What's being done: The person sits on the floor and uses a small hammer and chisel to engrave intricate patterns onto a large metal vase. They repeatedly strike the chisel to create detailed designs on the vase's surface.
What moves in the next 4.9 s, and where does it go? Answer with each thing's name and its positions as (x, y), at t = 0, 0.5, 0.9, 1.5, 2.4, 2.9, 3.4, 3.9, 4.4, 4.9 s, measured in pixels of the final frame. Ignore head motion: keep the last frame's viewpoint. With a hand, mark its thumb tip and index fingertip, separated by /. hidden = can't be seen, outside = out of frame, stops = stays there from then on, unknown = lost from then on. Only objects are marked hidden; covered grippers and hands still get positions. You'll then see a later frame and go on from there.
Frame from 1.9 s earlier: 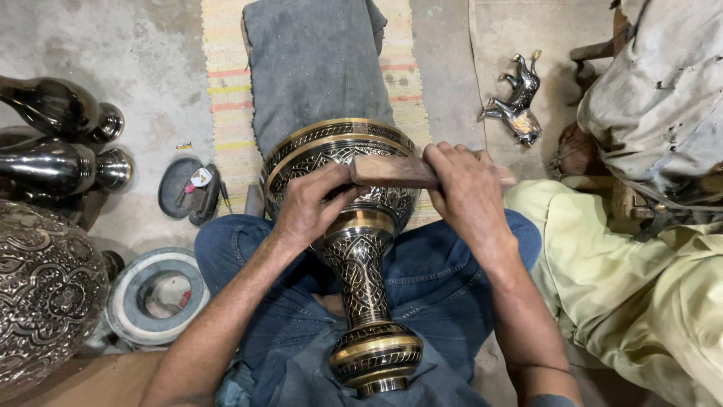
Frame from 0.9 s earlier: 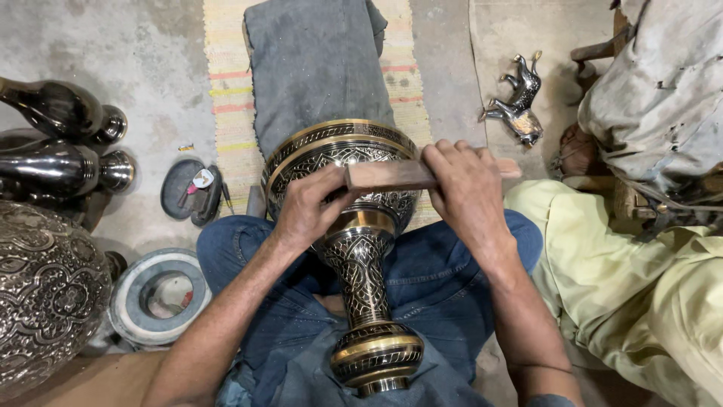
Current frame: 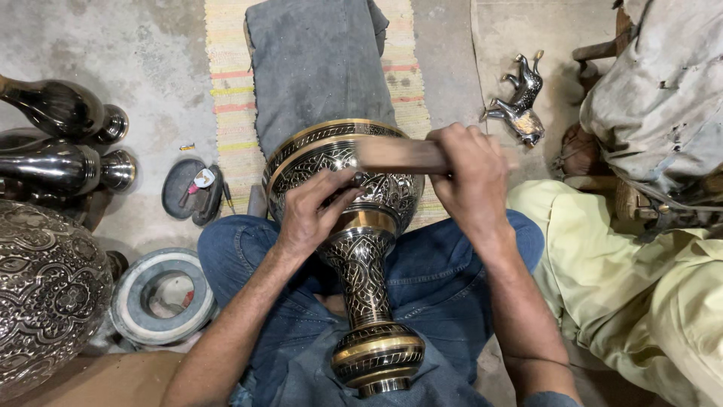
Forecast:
wooden mallet stick: (425, 157) (416, 170) (416, 172) (414, 170) (415, 177) (417, 172) (426, 152) (435, 146) (417, 165) (426, 154)
small metal chisel: (357, 176) hidden hidden hidden hidden (346, 165) (363, 167) (362, 167) (357, 169) (352, 171)
left hand: (356, 196)/(354, 173) (353, 194)/(351, 178) (354, 193)/(355, 177) (353, 194)/(351, 179) (353, 196)/(354, 181) (347, 182)/(340, 160) (358, 189)/(358, 164) (355, 190)/(357, 165) (352, 191)/(351, 170) (353, 188)/(351, 163)
right hand: (437, 167)/(431, 141) (431, 183)/(425, 154) (432, 184)/(425, 153) (424, 189)/(420, 153) (424, 192)/(423, 162) (424, 186)/(424, 162) (436, 168)/(434, 140) (423, 168)/(438, 143) (428, 181)/(425, 159) (432, 159)/(441, 145)

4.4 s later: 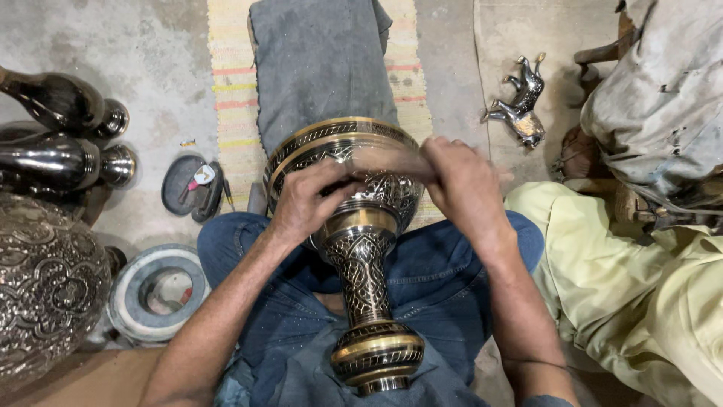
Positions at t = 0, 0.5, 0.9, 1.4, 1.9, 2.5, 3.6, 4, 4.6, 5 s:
wooden mallet stick: (420, 165) (429, 153) (421, 162) (430, 153) (420, 160) (425, 163) (423, 156) (428, 153) (419, 170) (422, 156)
right hand: (431, 181)/(429, 159) (436, 159)/(445, 145) (433, 176)/(433, 149) (428, 172)/(437, 149) (425, 174)/(431, 151) (436, 176)/(436, 152) (429, 174)/(431, 151) (425, 174)/(439, 152) (430, 180)/(427, 158) (424, 175)/(431, 148)

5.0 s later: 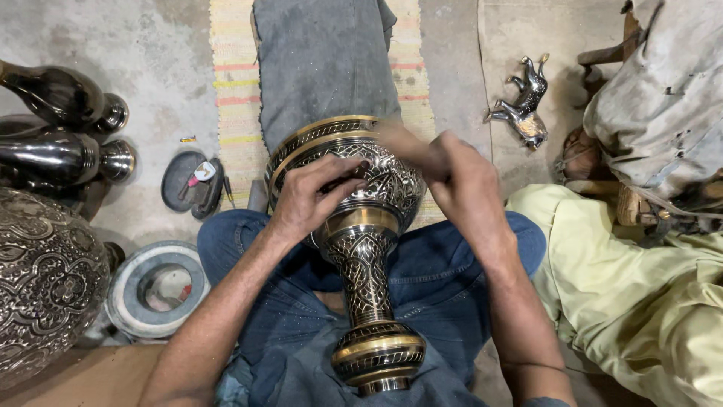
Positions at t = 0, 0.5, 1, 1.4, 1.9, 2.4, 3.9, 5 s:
wooden mallet stick: (427, 156) (485, 131) (427, 161) (426, 153) (421, 173) (420, 165) (426, 104) (407, 134)
left hand: (356, 187)/(360, 161) (356, 186)/(360, 161) (358, 186)/(360, 160) (356, 188)/(360, 161) (355, 187)/(356, 162) (352, 193)/(360, 167) (360, 176)/(351, 149) (360, 174)/(355, 153)
right hand: (429, 175)/(437, 148) (438, 145)/(444, 150) (443, 175)/(440, 151) (434, 178)/(428, 157) (435, 187)/(434, 163) (422, 186)/(433, 163) (412, 132)/(429, 117) (421, 147)/(418, 122)

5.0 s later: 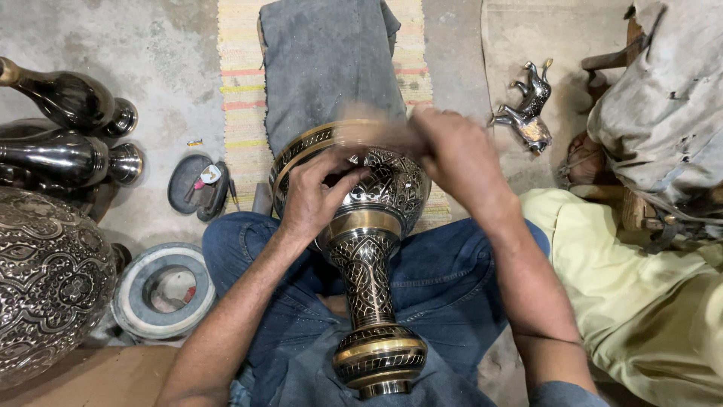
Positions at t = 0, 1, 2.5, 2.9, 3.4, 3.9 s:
wooden mallet stick: (409, 137) (408, 120) (417, 115) (412, 145) stops
right hand: (423, 150)/(419, 125) (410, 147)/(421, 122) (420, 141)/(434, 119) (428, 158)/(423, 132) stops

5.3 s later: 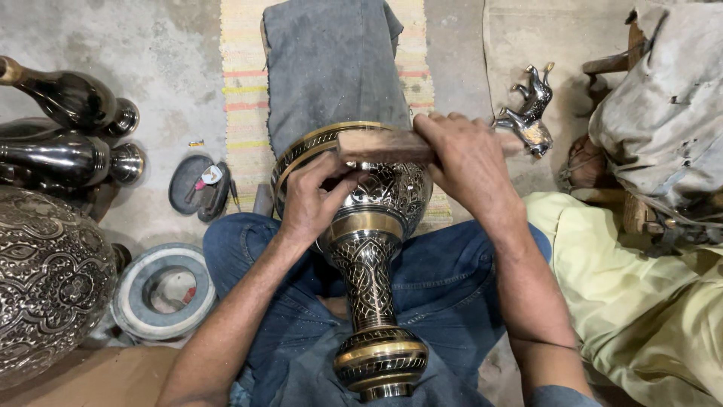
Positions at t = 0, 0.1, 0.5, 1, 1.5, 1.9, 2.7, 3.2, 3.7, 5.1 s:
wooden mallet stick: (416, 146) (414, 123) (415, 133) (412, 122) (412, 147) (416, 142) (425, 129) (413, 143) (415, 133) (418, 151)
right hand: (432, 156)/(425, 134) (418, 155)/(424, 130) (423, 149)/(423, 115) (424, 148)/(429, 121) (427, 161)/(425, 134) (435, 158)/(432, 131) (433, 153)/(440, 127) (430, 163)/(430, 139) (428, 160)/(427, 132) (427, 160)/(428, 139)

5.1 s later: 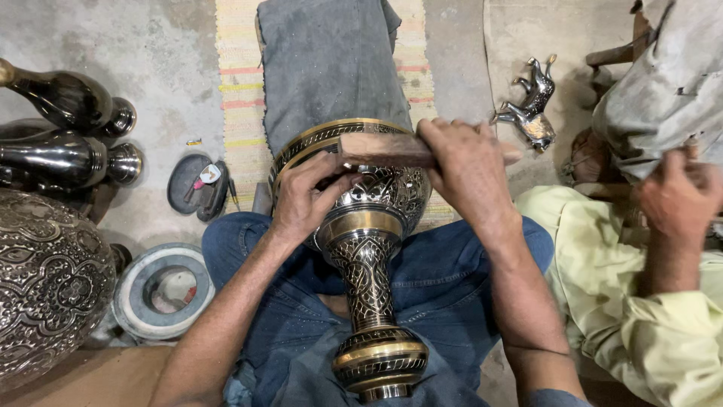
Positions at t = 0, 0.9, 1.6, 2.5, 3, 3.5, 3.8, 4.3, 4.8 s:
wooden mallet stick: (416, 150) (411, 153) (413, 145) (419, 160) (423, 142) (437, 122) (419, 155) (418, 157) (429, 149)
small metal chisel: hidden hidden (356, 159) (334, 144) (357, 152) (358, 152) (356, 153) (353, 156) (350, 159)
left hand: (352, 178)/(350, 157) (353, 179)/(355, 162) (354, 176)/(355, 153) (339, 165)/(334, 138) (357, 175)/(357, 146) (356, 177)/(355, 150) (353, 174)/(355, 145) (354, 176)/(357, 156) (357, 177)/(357, 149)
right hand: (425, 160)/(425, 139) (434, 168)/(429, 142) (421, 172)/(429, 142) (431, 175)/(429, 151) (435, 156)/(439, 137) (428, 151)/(443, 133) (430, 168)/(430, 144) (432, 168)/(432, 144) (442, 161)/(442, 141)

